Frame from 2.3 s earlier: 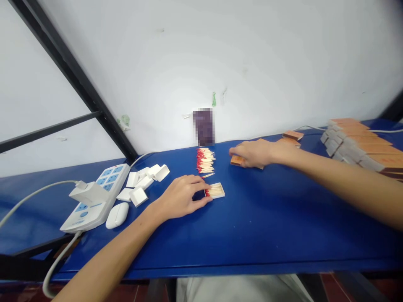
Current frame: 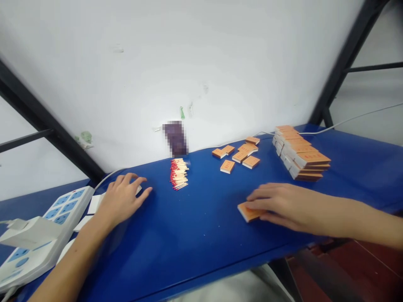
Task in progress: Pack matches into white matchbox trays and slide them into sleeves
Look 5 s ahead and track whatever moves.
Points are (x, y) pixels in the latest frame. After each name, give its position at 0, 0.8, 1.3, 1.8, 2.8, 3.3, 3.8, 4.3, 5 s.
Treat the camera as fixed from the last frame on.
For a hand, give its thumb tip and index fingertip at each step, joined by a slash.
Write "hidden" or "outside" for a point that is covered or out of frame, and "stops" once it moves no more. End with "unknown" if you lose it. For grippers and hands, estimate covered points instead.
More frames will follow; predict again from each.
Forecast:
orange matchbox sleeve: (251, 211) (310, 185) stops
white matchbox tray: (139, 190) (141, 192) (146, 189) (195, 217) (195, 215) (191, 215) stops
left hand: (150, 188)/(147, 182) (142, 187)/(146, 184) (146, 183)/(151, 180) (173, 186)/(172, 195) (186, 221)/(188, 208) (171, 199)/(178, 196) stops
right hand: (261, 214)/(246, 212) (323, 191)/(309, 186) (251, 180)/(241, 168) (193, 189)/(190, 188) (185, 192)/(183, 194) (186, 191)/(186, 192) (187, 191)/(184, 192) (188, 192)/(182, 194) (188, 192)/(179, 195)

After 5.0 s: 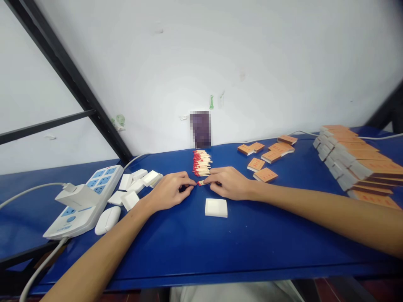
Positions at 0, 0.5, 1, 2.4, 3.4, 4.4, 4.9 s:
left hand: (192, 187)/(198, 186) (191, 187)/(198, 185) (190, 187)/(197, 186) (193, 183)/(188, 190) (193, 185)/(198, 180) (194, 185)/(199, 177) (196, 187)/(203, 176)
right hand: (212, 184)/(202, 185) (211, 184)/(202, 185) (211, 182)/(204, 183) (209, 184)/(205, 186) (209, 182)/(205, 181) (209, 180)/(203, 176) (212, 178)/(205, 179)

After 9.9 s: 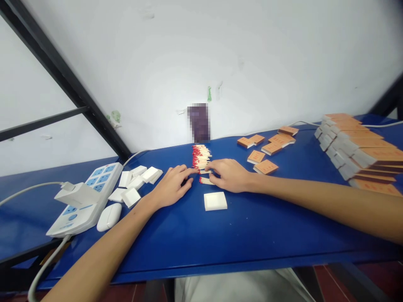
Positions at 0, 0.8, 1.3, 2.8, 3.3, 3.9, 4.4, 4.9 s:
small bunch of red-tipped matches: (207, 180) (207, 180) (206, 179) (206, 178) (204, 179) (203, 178) (203, 179) (211, 189)
left hand: (193, 180)/(200, 173) (193, 180)/(201, 174) (193, 180)/(201, 174) (203, 181)/(203, 181) (203, 182)/(199, 183) (201, 182)/(197, 181) (202, 182)/(198, 181) (210, 192)/(204, 195)
right hand: (211, 175)/(206, 173) (210, 175)/(207, 176) (208, 177)/(203, 173) (209, 181)/(209, 181) (207, 180)/(210, 182) (207, 179)/(208, 179) (206, 180)/(207, 177) (217, 190)/(225, 192)

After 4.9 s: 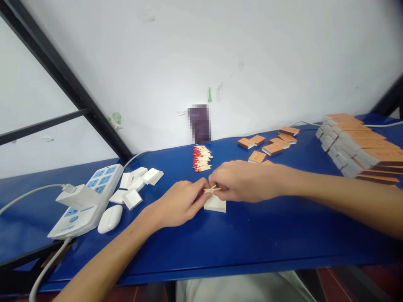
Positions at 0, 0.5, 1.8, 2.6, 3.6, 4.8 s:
white matchbox tray: (215, 203) (216, 203) (215, 199) (216, 197) (213, 193) (213, 193)
small bunch of red-tipped matches: (212, 190) (213, 201) (213, 201) (215, 199) (214, 195) (213, 196)
left hand: (211, 194)/(205, 197) (211, 205)/(212, 207) (212, 208)/(213, 201) (212, 205)/(211, 201) (209, 199)/(212, 189) (197, 182)/(203, 172)
right hand: (218, 192)/(226, 194) (219, 201)/(234, 205) (223, 196)/(234, 203) (219, 194)/(226, 203) (216, 175)/(217, 179) (213, 173)/(208, 172)

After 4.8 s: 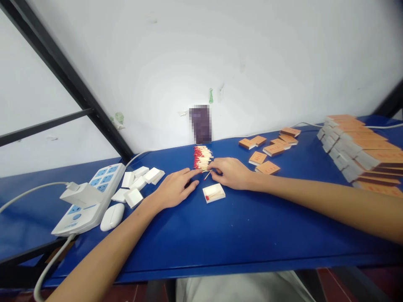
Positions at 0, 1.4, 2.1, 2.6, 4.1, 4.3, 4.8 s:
left hand: (197, 182)/(203, 172) (198, 182)/(205, 179) (200, 179)/(202, 181) (199, 179)/(201, 181) (193, 178)/(197, 173) stops

